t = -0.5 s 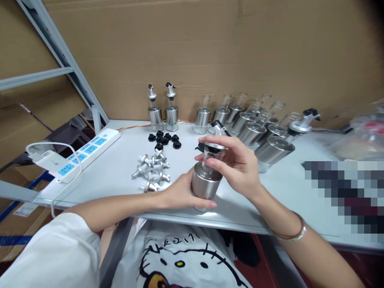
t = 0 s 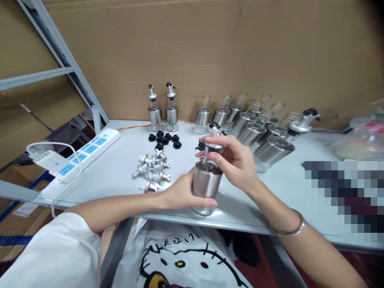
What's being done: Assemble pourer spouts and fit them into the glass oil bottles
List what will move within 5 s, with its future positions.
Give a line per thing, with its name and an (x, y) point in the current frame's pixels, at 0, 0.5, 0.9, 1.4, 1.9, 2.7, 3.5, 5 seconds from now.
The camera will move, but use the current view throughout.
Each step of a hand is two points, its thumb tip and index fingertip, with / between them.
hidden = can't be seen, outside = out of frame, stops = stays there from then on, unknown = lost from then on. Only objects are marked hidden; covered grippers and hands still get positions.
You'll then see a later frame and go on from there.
glass oil bottle with steel sleeve: (206, 181) (206, 181) (207, 182) (212, 154) (191, 121) (187, 118) stops
assembled pourer spout with black lever: (215, 138) (212, 140) (213, 138) (229, 113) (194, 95) (190, 92) stops
left hand: (219, 206)/(212, 173) (219, 204)/(212, 171) (221, 207)/(212, 168) (217, 164)/(211, 141) (195, 122)/(189, 110) (186, 119)/(186, 103) (174, 140)/(162, 151) (191, 176)/(181, 178)
right hand: (205, 159)/(203, 142) (204, 159)/(209, 143) (207, 158)/(208, 147) (229, 141)/(258, 113) (231, 137)/(238, 123) (217, 143)/(212, 147) (206, 158)/(218, 173) (207, 171)/(213, 177)

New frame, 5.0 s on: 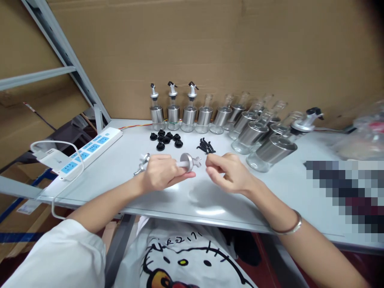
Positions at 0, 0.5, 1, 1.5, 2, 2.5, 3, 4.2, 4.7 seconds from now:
silver spout body: (188, 162) (200, 160) (204, 161) (200, 164) (199, 165) (199, 166) (197, 165) (199, 166) (201, 169)
left hand: (194, 174)/(184, 177) (191, 175)/(201, 174) (199, 177)/(198, 165) (201, 180)/(204, 167) (200, 182)/(200, 171) (201, 184)/(204, 170) (201, 182)/(203, 169) (201, 183)/(204, 171) (202, 188)/(205, 175)
right hand: (209, 170)/(215, 175) (208, 159)/(202, 159) (208, 157)/(200, 155) (204, 159)/(197, 157) (203, 161)/(209, 169) (208, 157)/(206, 164) (220, 146)/(215, 150) (216, 154)/(220, 154) (207, 159)/(203, 156)

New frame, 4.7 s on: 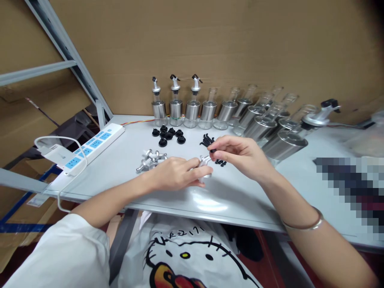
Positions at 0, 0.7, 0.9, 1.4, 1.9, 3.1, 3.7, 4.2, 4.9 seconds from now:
silver spout body: (204, 165) (205, 165) (205, 166) (206, 168) (207, 169) (209, 173) (208, 170) (208, 170) (204, 166)
small black spout cap: (213, 152) (212, 157) (213, 159) (214, 160) (214, 161) (217, 168) (216, 165) (215, 164) hidden
left hand: (205, 184)/(209, 171) (205, 184)/(209, 171) (205, 184)/(209, 172) (206, 185)/(210, 174) (205, 186)/(212, 174) (204, 189)/(215, 181) (202, 189)/(213, 179) (205, 190)/(212, 177) (204, 188)/(208, 173)
right hand: (211, 155)/(207, 152) (211, 162)/(214, 156) (210, 162)/(213, 158) (210, 156)/(223, 171) (214, 162)/(196, 160) (217, 171)/(206, 170) (216, 165)/(201, 167) (214, 159)/(202, 164) (213, 157)/(210, 165)

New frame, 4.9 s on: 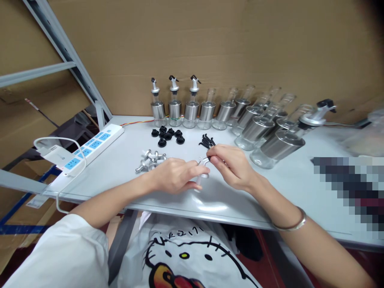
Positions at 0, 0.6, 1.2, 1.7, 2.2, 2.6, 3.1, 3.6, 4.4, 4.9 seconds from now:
silver spout body: (203, 166) (204, 166) (205, 166) (203, 169) (208, 164) (213, 160) (213, 159) (213, 157) (213, 154) (206, 150)
left hand: (203, 188)/(207, 173) (202, 186)/(208, 172) (203, 189)/(209, 172) (190, 162)/(185, 153) (166, 136)/(169, 135) (170, 140)/(173, 140) (195, 166)/(196, 168) (187, 158)/(194, 149) (187, 154)/(187, 159) (186, 150)/(182, 157)
right hand: (211, 157)/(209, 165) (209, 155)/(217, 167) (202, 162)/(216, 173) (202, 156)/(213, 172) (209, 150)/(216, 166) (216, 146)/(220, 162) (216, 145)/(208, 158) (214, 143)/(206, 155) (218, 140)/(213, 153) (210, 142)/(211, 153)

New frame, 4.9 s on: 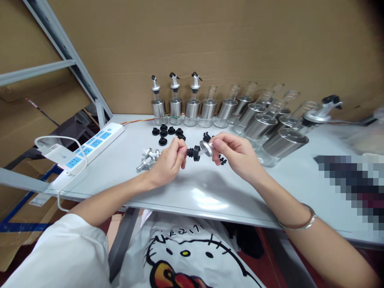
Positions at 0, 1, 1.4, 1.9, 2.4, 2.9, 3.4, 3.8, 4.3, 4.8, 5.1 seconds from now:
silver spout body: (207, 148) (204, 150) (203, 156) (201, 156) (200, 158) (192, 151) (198, 151) (196, 156) (193, 156) (195, 163) (195, 164)
black ribbed rubber stopper: (194, 153) (193, 150) (193, 158) (192, 155) (192, 159) (191, 157) (197, 155) (195, 160) (193, 161) (195, 169) (195, 170)
left hand: (187, 148)/(183, 155) (190, 157)/(189, 152) (196, 163)/(190, 160) (193, 159)/(192, 158) (196, 162)/(188, 164) (196, 162)/(182, 163) (194, 158)/(184, 164) (194, 163)/(181, 166) (192, 169)/(190, 153) (193, 178)/(189, 164) (192, 177)/(186, 165)
right hand: (211, 140)/(212, 151) (205, 151)/(205, 150) (203, 157)/(201, 156) (200, 160)/(200, 160) (197, 158)/(202, 162) (197, 161)/(189, 152) (199, 158)/(193, 149) (199, 163)/(192, 154) (197, 168)/(188, 156) (200, 177)/(198, 169) (200, 177)/(198, 171)

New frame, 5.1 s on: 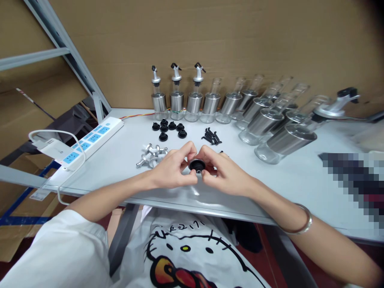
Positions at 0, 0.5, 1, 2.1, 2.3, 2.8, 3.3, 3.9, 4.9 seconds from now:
silver spout body: (197, 161) (201, 151) (200, 148) (199, 147) (203, 151) (203, 155) (203, 151) (208, 162) (209, 162)
small black spout cap: hidden hidden hidden (196, 139) (201, 143) (202, 147) (203, 141) (207, 155) (209, 156)
black ribbed rubber stopper: (197, 166) (201, 158) (200, 154) (198, 160) (200, 164) (200, 167) (199, 161) (203, 174) hidden
left hand: (194, 173)/(188, 161) (197, 166)/(190, 149) (203, 166)/(199, 149) (200, 167)/(204, 159) (200, 169)/(209, 165) (199, 171)/(209, 169) (200, 165)/(211, 159) (200, 173)/(211, 171) (200, 169)/(211, 171)
right hand: (202, 174)/(200, 168) (198, 168)/(205, 156) (204, 159)/(207, 152) (201, 158)/(207, 154) (205, 149)/(205, 152) (208, 152)/(205, 158) (227, 132)/(218, 133) (219, 142)/(221, 146) (220, 141)/(220, 143)

